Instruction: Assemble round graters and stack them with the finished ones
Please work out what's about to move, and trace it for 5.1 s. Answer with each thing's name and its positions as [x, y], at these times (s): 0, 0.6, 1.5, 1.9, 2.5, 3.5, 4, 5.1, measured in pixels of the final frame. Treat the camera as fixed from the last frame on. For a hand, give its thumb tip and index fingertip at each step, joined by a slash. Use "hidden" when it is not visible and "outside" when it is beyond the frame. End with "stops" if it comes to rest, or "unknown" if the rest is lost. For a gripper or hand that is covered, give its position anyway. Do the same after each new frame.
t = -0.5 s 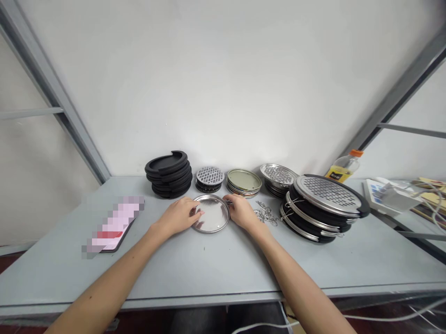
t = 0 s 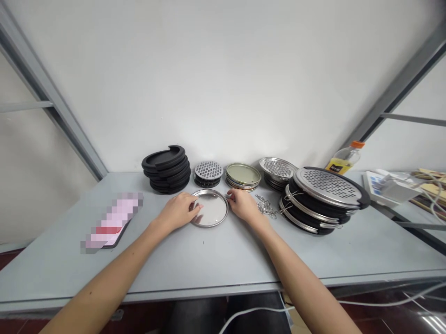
left hand: [201, 206]/[197, 209] [201, 205]/[200, 205] [208, 226]/[208, 211] [206, 221]/[202, 212] [209, 223]/[204, 214] [209, 223]/[204, 215] [209, 213]/[207, 214] [209, 215]/[208, 214]
right hand: [230, 199]/[227, 195] [235, 198]/[237, 199] [232, 194]/[229, 192] [241, 198]/[239, 197] [225, 194]/[224, 189] [212, 197]/[216, 177] [210, 195]/[215, 177] [227, 187]/[218, 169]

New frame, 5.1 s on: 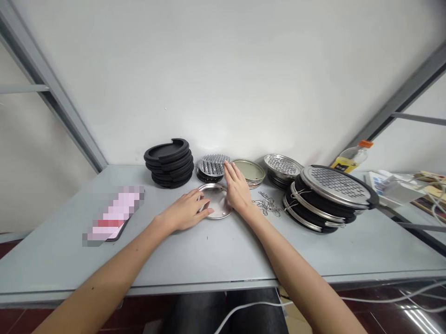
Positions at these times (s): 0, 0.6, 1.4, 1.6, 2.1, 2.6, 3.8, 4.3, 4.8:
shallow round steel tray: [215, 201] [214, 202] [220, 209] stops
flat perforated grater disc: [215, 165] [216, 154] [213, 189] [215, 192] [216, 196] [213, 200] [218, 203] [218, 202] [222, 197]
left hand: [213, 210]/[211, 209] [209, 211]/[206, 211] [195, 189]/[198, 186] [198, 189]/[199, 187] [212, 210]/[210, 181] [214, 225]/[211, 180] [218, 228]/[218, 180] [218, 226]/[215, 179] [213, 227]/[209, 179]
right hand: [232, 183]/[223, 164] [238, 178]/[228, 159] [236, 190]/[227, 189] [236, 189]/[231, 194] [234, 194]/[230, 195] [232, 197]/[227, 201] [229, 188]/[224, 187] [231, 188]/[228, 189] [234, 182]/[231, 185]

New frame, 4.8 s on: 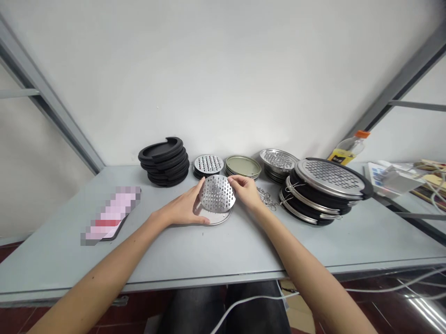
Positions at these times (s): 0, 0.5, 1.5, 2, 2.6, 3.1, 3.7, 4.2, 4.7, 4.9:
shallow round steel tray: [214, 213] [214, 213] [212, 209] [212, 209] [212, 209] [214, 203] [214, 206] [214, 207] [217, 210] [217, 210]
flat perforated grater disc: [217, 194] [215, 201] [213, 206] [213, 208] [213, 209] [214, 203] [214, 206] [214, 208] [217, 211] [217, 211]
left hand: [208, 224]/[203, 177] [205, 226]/[204, 177] [204, 226]/[206, 186] [205, 227]/[209, 194] [200, 228]/[207, 196] [213, 224]/[210, 193] [209, 231]/[209, 183] [208, 231]/[208, 183] [211, 234]/[212, 187] [211, 234]/[212, 187]
right hand: [228, 179]/[226, 182] [224, 184]/[221, 186] [216, 194]/[217, 190] [214, 201]/[215, 193] [217, 198]/[215, 190] [223, 190]/[219, 192] [219, 198]/[214, 192] [218, 198]/[214, 193] stops

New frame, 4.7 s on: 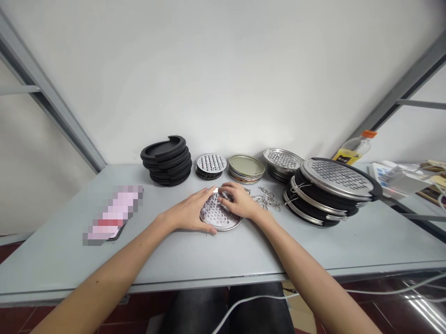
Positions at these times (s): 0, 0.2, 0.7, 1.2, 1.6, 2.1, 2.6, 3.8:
right hand: [219, 199]/[217, 191] [218, 199]/[217, 192] [218, 195]/[217, 194] [224, 188]/[217, 192] [222, 189]/[216, 196] [220, 190]/[217, 199] [224, 187]/[217, 192] [221, 190]/[220, 200]

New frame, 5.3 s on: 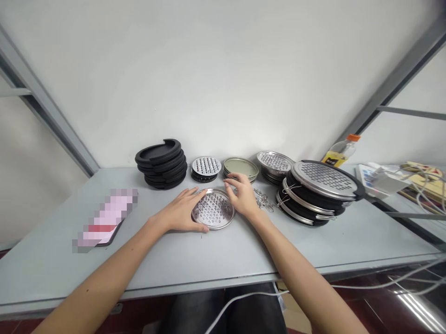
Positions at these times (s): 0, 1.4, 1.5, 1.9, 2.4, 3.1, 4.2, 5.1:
left hand: [207, 232]/[208, 190] [207, 221]/[206, 186] stops
right hand: [227, 184]/[222, 181] [229, 186]/[223, 181] [233, 182]/[228, 177] [249, 176]/[257, 167] [254, 173]/[261, 167] [256, 171]/[257, 166] [255, 171]/[261, 167] [251, 169]/[259, 161]

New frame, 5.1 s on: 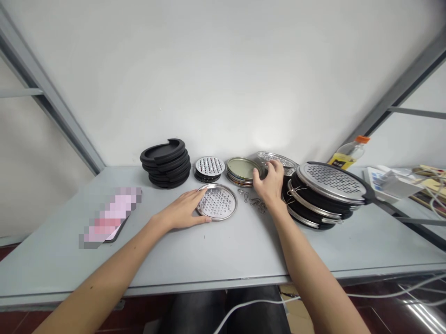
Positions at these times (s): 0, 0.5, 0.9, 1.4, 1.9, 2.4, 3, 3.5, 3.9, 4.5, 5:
rimmed perforated steel lid: [277, 161] [253, 152] [223, 172] [220, 168] [225, 167] [217, 179] [215, 187] [217, 191] [218, 195] [216, 198] [215, 200]
left hand: [210, 219]/[209, 188] [210, 220]/[208, 188] [211, 221]/[209, 190] [210, 212]/[207, 182] [206, 202]/[197, 170] [205, 202]/[192, 164] [211, 213]/[198, 168] [213, 216]/[200, 173] [213, 219]/[205, 179] [211, 221]/[205, 182] [209, 221]/[205, 184]
right hand: [255, 169]/[263, 162] [250, 173]/[250, 164] [243, 177]/[240, 177] [242, 176]/[243, 174] [243, 173]/[245, 176] [235, 178]/[236, 182] [231, 182]/[231, 189] [230, 187]/[228, 184] [231, 186]/[230, 190] [225, 191]/[231, 196] [223, 193]/[231, 198]

